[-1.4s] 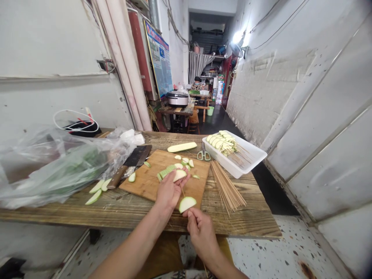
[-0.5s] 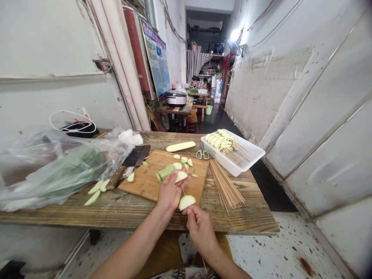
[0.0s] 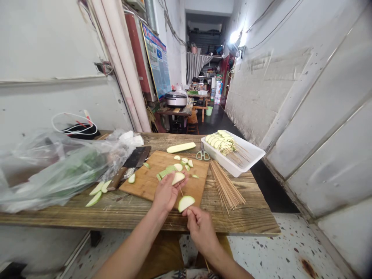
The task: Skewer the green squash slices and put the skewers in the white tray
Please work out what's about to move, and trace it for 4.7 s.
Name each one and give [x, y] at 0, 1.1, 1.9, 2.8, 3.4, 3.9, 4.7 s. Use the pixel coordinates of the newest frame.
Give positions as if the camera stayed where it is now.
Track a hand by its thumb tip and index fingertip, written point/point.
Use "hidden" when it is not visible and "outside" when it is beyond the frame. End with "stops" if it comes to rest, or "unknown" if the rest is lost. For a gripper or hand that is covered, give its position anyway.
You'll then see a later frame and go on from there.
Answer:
bamboo skewer with squash slices: [186, 204] [189, 202] [198, 195] [192, 207] [189, 209] [190, 209] [192, 208]
half-moon squash slice: [178, 178] [184, 183] [195, 185] [187, 194] [184, 196] [185, 196] [188, 195]
left hand: [175, 172]/[179, 170] [184, 179]/[185, 179] [183, 171]/[180, 166] [176, 167]/[185, 166] [173, 169]/[179, 167] [175, 169]/[181, 167] [180, 170]/[186, 168]
right hand: [188, 211]/[180, 218] [191, 208]/[185, 216] [200, 202]/[193, 208] [195, 216]/[189, 224] stops

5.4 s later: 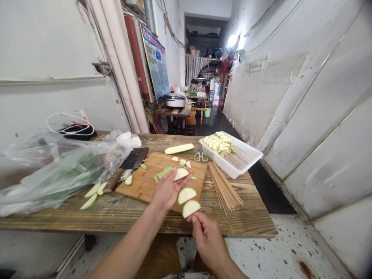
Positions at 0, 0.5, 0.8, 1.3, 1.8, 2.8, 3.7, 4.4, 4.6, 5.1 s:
bamboo skewer with squash slices: [191, 208] [192, 210] [191, 208] [191, 209] [193, 209] [193, 206] [194, 199] [200, 202] [195, 206] [192, 211]
half-moon squash slice: [187, 195] [188, 196] [187, 196] [187, 196] [188, 195] [189, 193] [188, 185] [192, 183] [190, 186] [186, 190]
half-moon squash slice: [181, 174] [182, 174] [182, 176] [183, 177] [184, 178] [187, 182] [186, 175] [190, 172] [188, 175] [182, 178]
left hand: [179, 170]/[184, 166] [179, 170]/[184, 167] [180, 172]/[186, 170] [180, 173]/[186, 172] [183, 173]/[187, 173] [186, 176]/[191, 175] [196, 188]/[201, 191] [199, 191]/[205, 193] [186, 177]/[195, 176] [189, 181]/[195, 181]
right hand: [192, 217]/[186, 227] [192, 219]/[186, 227] [193, 217]/[186, 227] [194, 219]/[188, 230] [194, 218]/[187, 226] [194, 216]/[189, 225] [195, 214]/[190, 226] [198, 212]/[193, 220] [197, 215]/[191, 224] [194, 219]/[189, 229]

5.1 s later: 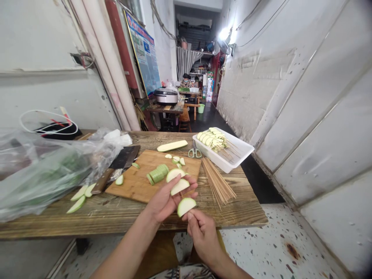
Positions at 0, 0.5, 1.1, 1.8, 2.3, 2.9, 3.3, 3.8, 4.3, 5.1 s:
bamboo skewer with squash slices: [187, 206] [187, 207] [185, 207] [204, 198] [199, 202] [199, 203] [200, 202] [204, 200] [209, 199] [190, 214]
half-moon squash slice: [180, 187] [182, 188] [180, 196] [200, 188] [196, 193] [196, 193] [197, 192] [201, 191] [206, 189] [185, 203]
half-moon squash slice: [175, 174] [175, 177] [173, 177] [197, 178] [192, 183] [192, 184] [194, 183] [198, 182] [203, 180] [180, 193]
small squash slice: [182, 161] [182, 161] [182, 161] [182, 161] [182, 161] [182, 161] [182, 161] hidden hidden [172, 173]
left hand: [182, 177]/[189, 177] [188, 180]/[191, 182] [171, 166]/[179, 168] [157, 166]/[157, 163] [170, 171]/[164, 167] [170, 169]/[167, 160] [171, 170]/[166, 165] [186, 159]/[177, 161] [191, 161]/[190, 159] [170, 172]/[171, 169]
right hand: [189, 214]/[184, 224] [189, 215]/[185, 224] [188, 216]/[183, 226] [205, 205]/[201, 212] [202, 209]/[197, 217] [202, 209]/[197, 218] [203, 208]/[198, 216] [207, 206]/[202, 214] [211, 205]/[206, 213] [194, 222]/[188, 230]

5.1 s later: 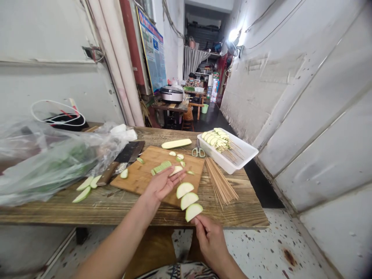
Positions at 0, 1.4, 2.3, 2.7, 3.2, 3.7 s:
small squash slice: [177, 170] [180, 169] [182, 170] [181, 171] [183, 171] [184, 172]
left hand: [175, 169]/[176, 166] [178, 168]/[182, 165] [180, 169]/[184, 165] [178, 167]/[184, 165] [181, 167]/[185, 167] [183, 168]/[187, 168]

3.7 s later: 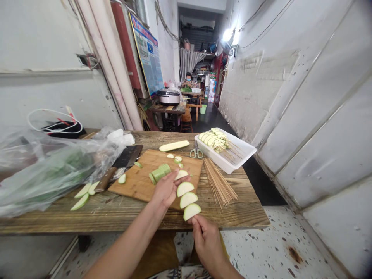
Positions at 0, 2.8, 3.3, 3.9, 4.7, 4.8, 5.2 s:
thin bamboo skewer: hidden hidden hidden [205, 192] [181, 203] [181, 206] [175, 213]
half-moon squash slice: hidden hidden hidden [169, 168] [164, 172] [162, 174] [160, 177]
left hand: [180, 171]/[184, 171] [173, 192]/[175, 193] [174, 186]/[175, 179] [171, 171]/[170, 163] [159, 170]/[168, 164] [158, 171]/[166, 165] [156, 172]/[163, 170]

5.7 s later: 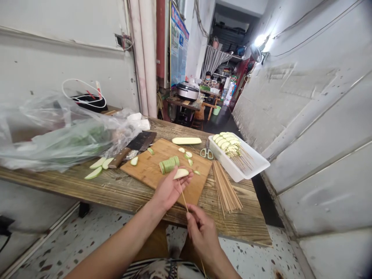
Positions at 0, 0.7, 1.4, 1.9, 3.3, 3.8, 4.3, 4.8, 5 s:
thin bamboo skewer: [187, 209] [186, 204] [186, 202] [186, 202] [186, 201] [187, 203] stops
half-moon squash slice: [181, 174] [174, 169] [176, 170] [177, 170] [178, 171] [180, 173] [181, 173] [186, 176] [187, 176]
left hand: [179, 168]/[186, 168] [170, 162]/[179, 160] [172, 163]/[181, 161] [173, 164]/[182, 162] [175, 165]/[182, 163] [178, 167]/[185, 165] [180, 166]/[186, 165] [185, 169]/[190, 169] [186, 170]/[190, 170]
right hand: [188, 213]/[183, 206] [188, 209]/[182, 199] [188, 207]/[181, 198] [188, 208]/[182, 198] [187, 207]/[182, 197] [188, 206]/[183, 197] [187, 204]/[179, 201] [189, 204]/[180, 200] [189, 204]/[181, 198]

